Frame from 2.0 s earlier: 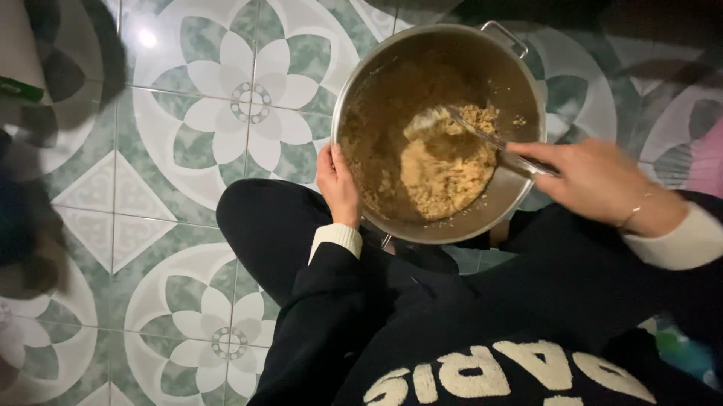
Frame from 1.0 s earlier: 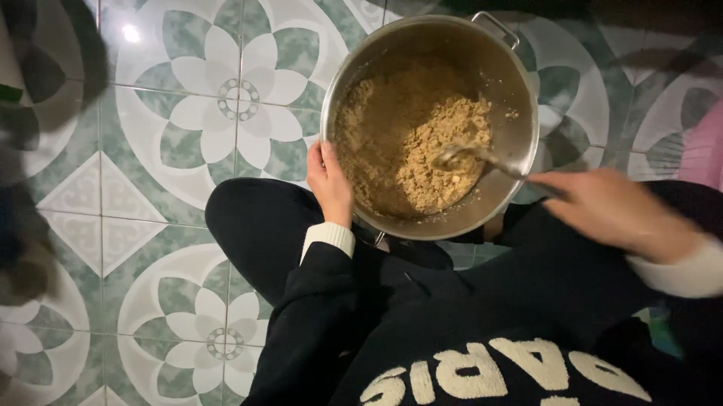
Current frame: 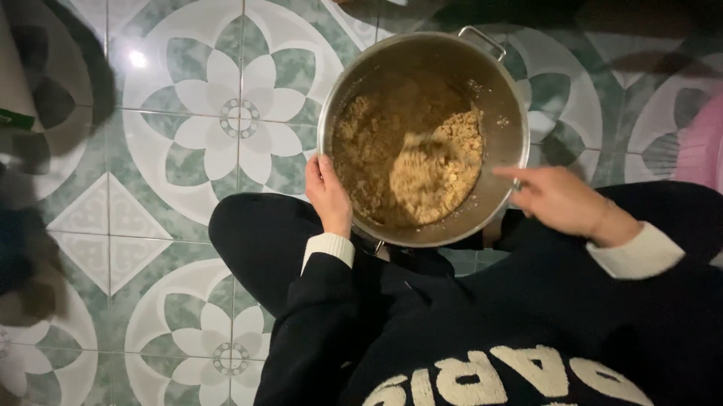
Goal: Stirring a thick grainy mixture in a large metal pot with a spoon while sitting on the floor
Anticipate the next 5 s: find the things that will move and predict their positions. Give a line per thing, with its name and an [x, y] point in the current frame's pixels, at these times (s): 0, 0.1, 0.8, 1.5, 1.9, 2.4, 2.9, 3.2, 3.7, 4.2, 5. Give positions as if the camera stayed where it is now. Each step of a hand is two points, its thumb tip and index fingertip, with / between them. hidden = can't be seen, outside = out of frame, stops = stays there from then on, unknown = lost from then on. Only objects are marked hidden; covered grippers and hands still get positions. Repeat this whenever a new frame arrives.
metal spoon: [469, 160] [474, 135] [456, 129] [417, 175] [437, 149] [419, 194] [459, 152] [404, 123] [422, 110] [486, 136] [421, 188]
right hand: [514, 200]/[495, 177] [511, 180]/[497, 155] [497, 192]/[481, 163] [451, 212]/[429, 190] [481, 211]/[463, 179] [455, 226]/[437, 209] [502, 202]/[482, 172] [447, 149]/[419, 131] [442, 129]/[428, 102] [518, 159]/[539, 156] [429, 183]/[428, 189]

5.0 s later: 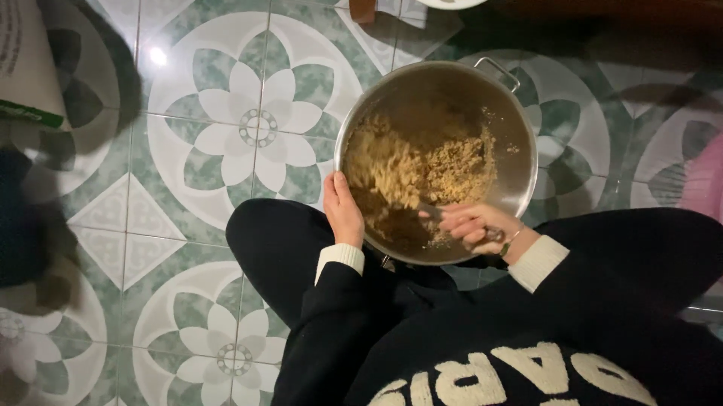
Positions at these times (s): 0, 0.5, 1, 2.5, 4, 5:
metal spoon: [429, 210] [493, 186] [487, 162] [455, 203] [419, 173] [459, 185]
right hand: [437, 206]/[435, 211] [501, 202]/[495, 192] [560, 201]/[516, 172] [490, 232]/[475, 216] [432, 199]/[436, 198] [465, 205]/[476, 210]

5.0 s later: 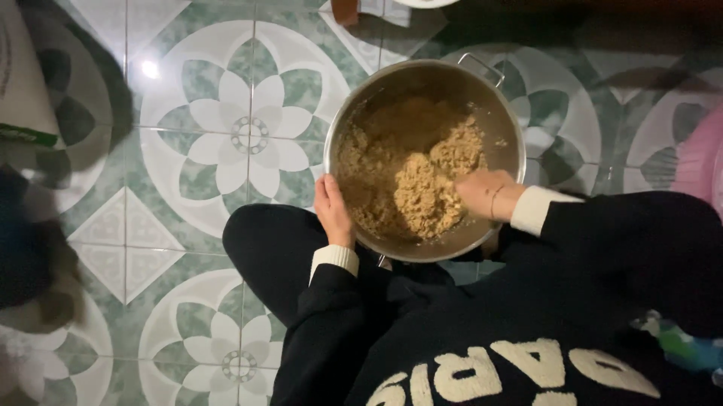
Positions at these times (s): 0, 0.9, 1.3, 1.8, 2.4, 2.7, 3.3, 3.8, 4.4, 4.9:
metal spoon: [454, 179] [451, 162] [488, 152] [473, 201] [455, 178] [479, 151] [443, 200] [461, 165] [474, 182] [450, 179]
right hand: [461, 199]/[472, 203] [457, 171]/[456, 174] [526, 183]/[507, 157] [529, 231]/[504, 207] [487, 204]/[471, 188] [523, 195]/[502, 168] [485, 236]/[468, 215] [504, 213]/[485, 187] [519, 216]/[493, 179] [483, 165]/[469, 164]

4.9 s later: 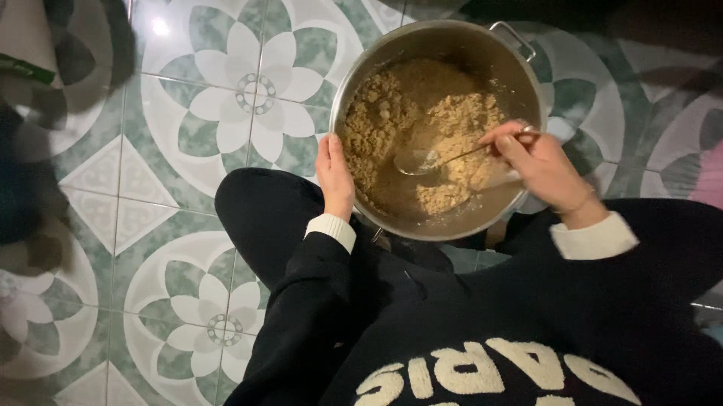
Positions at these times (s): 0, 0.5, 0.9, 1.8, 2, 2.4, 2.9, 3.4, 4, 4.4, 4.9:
metal spoon: [463, 155] [423, 148] [418, 140] [428, 107] [429, 152] [418, 154] [416, 161] [414, 164] [445, 168] [435, 175] [452, 165]
right hand: [501, 142]/[485, 140] [436, 85]/[423, 129] [463, 71]/[445, 103] [515, 13]/[478, 58] [457, 73]/[443, 119] [430, 96]/[421, 130] [416, 108]/[411, 145] [413, 117]/[413, 148] [433, 123]/[432, 146] [423, 128]/[427, 161] [439, 114]/[447, 144]

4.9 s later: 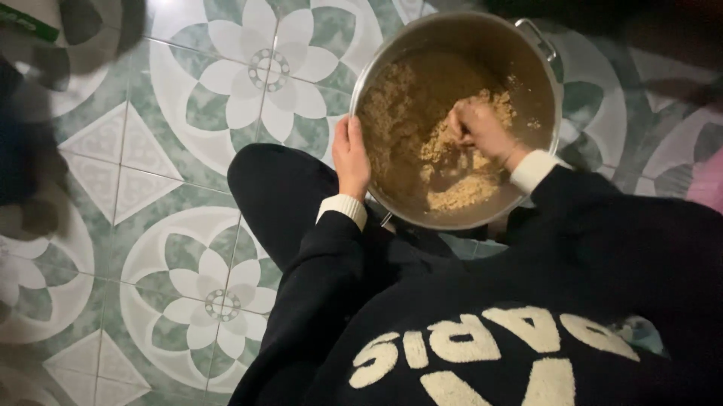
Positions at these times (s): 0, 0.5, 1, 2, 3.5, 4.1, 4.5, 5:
metal spoon: [463, 156] [452, 160] [475, 143] [489, 134] [483, 126] [495, 135] [484, 128] [493, 117]
right hand: [455, 105]/[459, 135] [443, 118]/[445, 144] [474, 79]/[471, 119] [511, 54]/[498, 100] [522, 56]/[495, 97] [559, 44]/[532, 76] [538, 60]/[507, 99] [556, 48]/[525, 78]

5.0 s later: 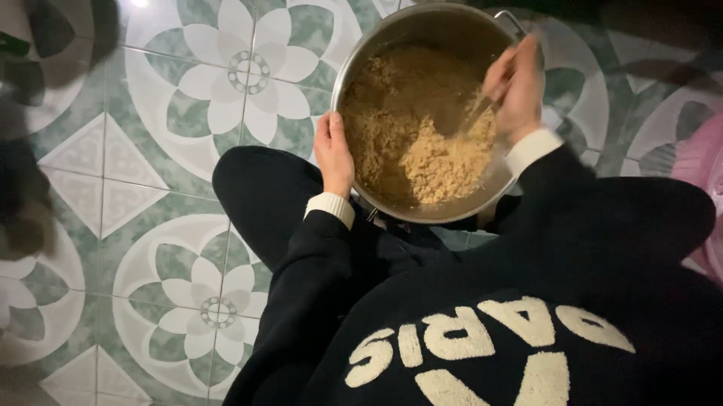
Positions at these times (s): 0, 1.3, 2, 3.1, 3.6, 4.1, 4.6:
metal spoon: [476, 112] [472, 121] [456, 76] [477, 77] [496, 96] [487, 89] [507, 75]
right hand: [534, 40]/[505, 72] [521, 14]/[495, 68] outside/[501, 34] outside/[538, 19] outside/[540, 27] outside/[546, 34] outside/[565, 36]

